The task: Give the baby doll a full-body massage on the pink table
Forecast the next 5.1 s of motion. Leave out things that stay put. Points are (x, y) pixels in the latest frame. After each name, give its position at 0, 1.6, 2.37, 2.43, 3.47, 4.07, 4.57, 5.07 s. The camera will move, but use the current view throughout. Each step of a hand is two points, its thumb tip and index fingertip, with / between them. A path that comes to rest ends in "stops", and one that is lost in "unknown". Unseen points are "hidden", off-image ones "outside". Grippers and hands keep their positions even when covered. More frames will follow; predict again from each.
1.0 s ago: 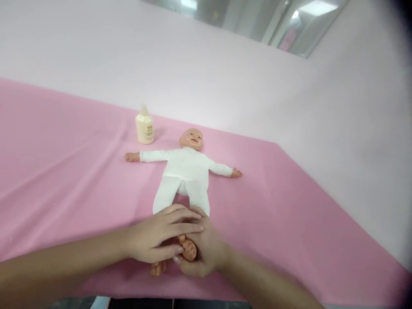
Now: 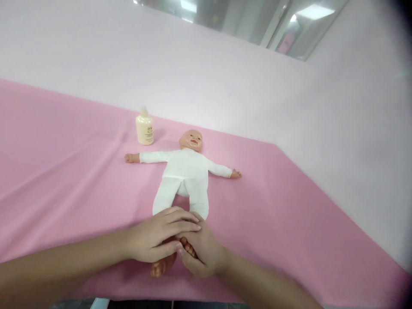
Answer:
left hand: (182, 246)/(203, 229) (182, 260)/(193, 224) (182, 255)/(197, 237) (182, 256)/(195, 237) (181, 257)/(188, 222) (181, 251)/(181, 218) (181, 258)/(181, 221) (182, 253)/(181, 220)
right hand: (178, 249)/(176, 249) (192, 218)/(184, 212) (194, 211)/(187, 204) (194, 210)/(187, 205) (178, 237)/(178, 224) (184, 228)/(181, 222) (177, 238)/(179, 223) (183, 230)/(181, 223)

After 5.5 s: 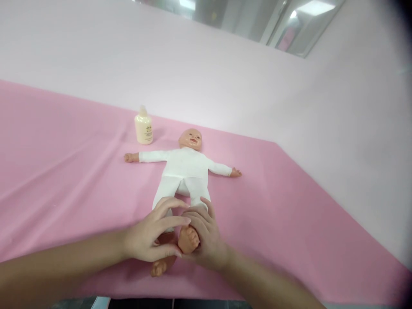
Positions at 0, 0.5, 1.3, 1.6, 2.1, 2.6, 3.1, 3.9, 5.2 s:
left hand: (181, 252)/(192, 222) (177, 243)/(191, 226) (181, 249)/(195, 217) (183, 260)/(198, 219) (184, 256)/(195, 216) (184, 256)/(197, 217) (182, 254)/(197, 213) (179, 249)/(195, 210) (182, 250)/(198, 224)
right hand: (173, 245)/(179, 222) (174, 252)/(178, 228) (184, 246)/(180, 240) (189, 244)/(182, 243) (197, 229)/(185, 242) (198, 226)/(186, 237) (183, 265)/(191, 226) (181, 257)/(189, 241) (195, 209)/(193, 201)

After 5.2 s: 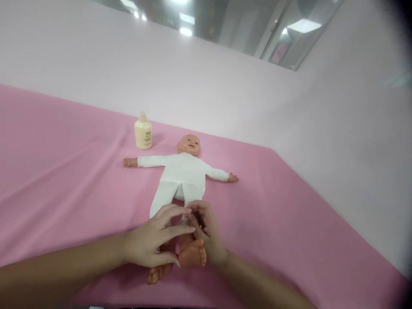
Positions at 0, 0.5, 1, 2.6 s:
baby doll in white outfit: (183, 181) (183, 180) (182, 181) (190, 177)
left hand: (179, 256)/(195, 230) (179, 253)/(190, 235) (176, 233)/(186, 230) unknown
right hand: (192, 214)/(190, 206) (199, 214)/(189, 210) (187, 226)/(181, 210) (202, 197)/(209, 178)

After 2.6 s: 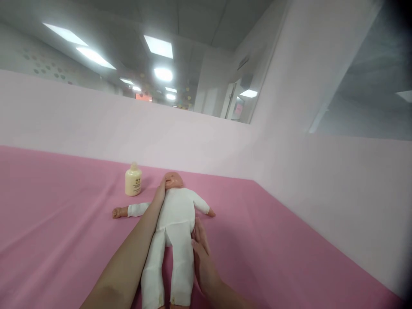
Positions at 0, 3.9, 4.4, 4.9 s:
baby doll in white outfit: (176, 221) (176, 230) (176, 229) (172, 237)
right hand: (189, 242)/(195, 218) (194, 236)/(179, 243) (192, 227)/(188, 219) (176, 253)/(174, 230)

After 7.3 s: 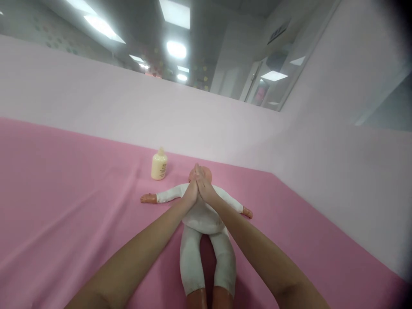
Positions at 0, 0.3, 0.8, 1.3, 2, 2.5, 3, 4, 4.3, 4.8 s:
right hand: (195, 174)/(193, 164) (203, 195)/(200, 183) (207, 195)/(213, 187) (202, 202)/(203, 187) (202, 228)/(190, 210) (215, 201)/(225, 217) (206, 203)/(201, 196) (203, 202)/(211, 193) (200, 216)/(206, 201) (213, 242)/(199, 225)

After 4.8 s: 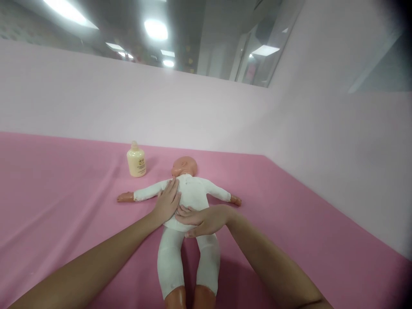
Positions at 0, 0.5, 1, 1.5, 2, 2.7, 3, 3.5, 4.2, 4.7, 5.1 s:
left hand: (179, 191)/(179, 179) (184, 197)/(188, 184) (184, 200)/(193, 192) (181, 194)/(183, 181) (179, 192)/(179, 178) (191, 206)/(188, 190) (191, 207)/(191, 191) (184, 195)/(186, 190) (181, 193)/(182, 180) (185, 201)/(195, 196) (182, 193)/(184, 181)
right hand: (186, 239)/(174, 221) (191, 187)/(183, 188) (183, 195)/(179, 184) (189, 193)/(197, 181) (173, 214)/(181, 192) (189, 192)/(185, 181) (191, 190)/(185, 182) (198, 187)/(194, 189) (177, 206)/(178, 188) (185, 192)/(185, 179) (183, 197)/(192, 184)

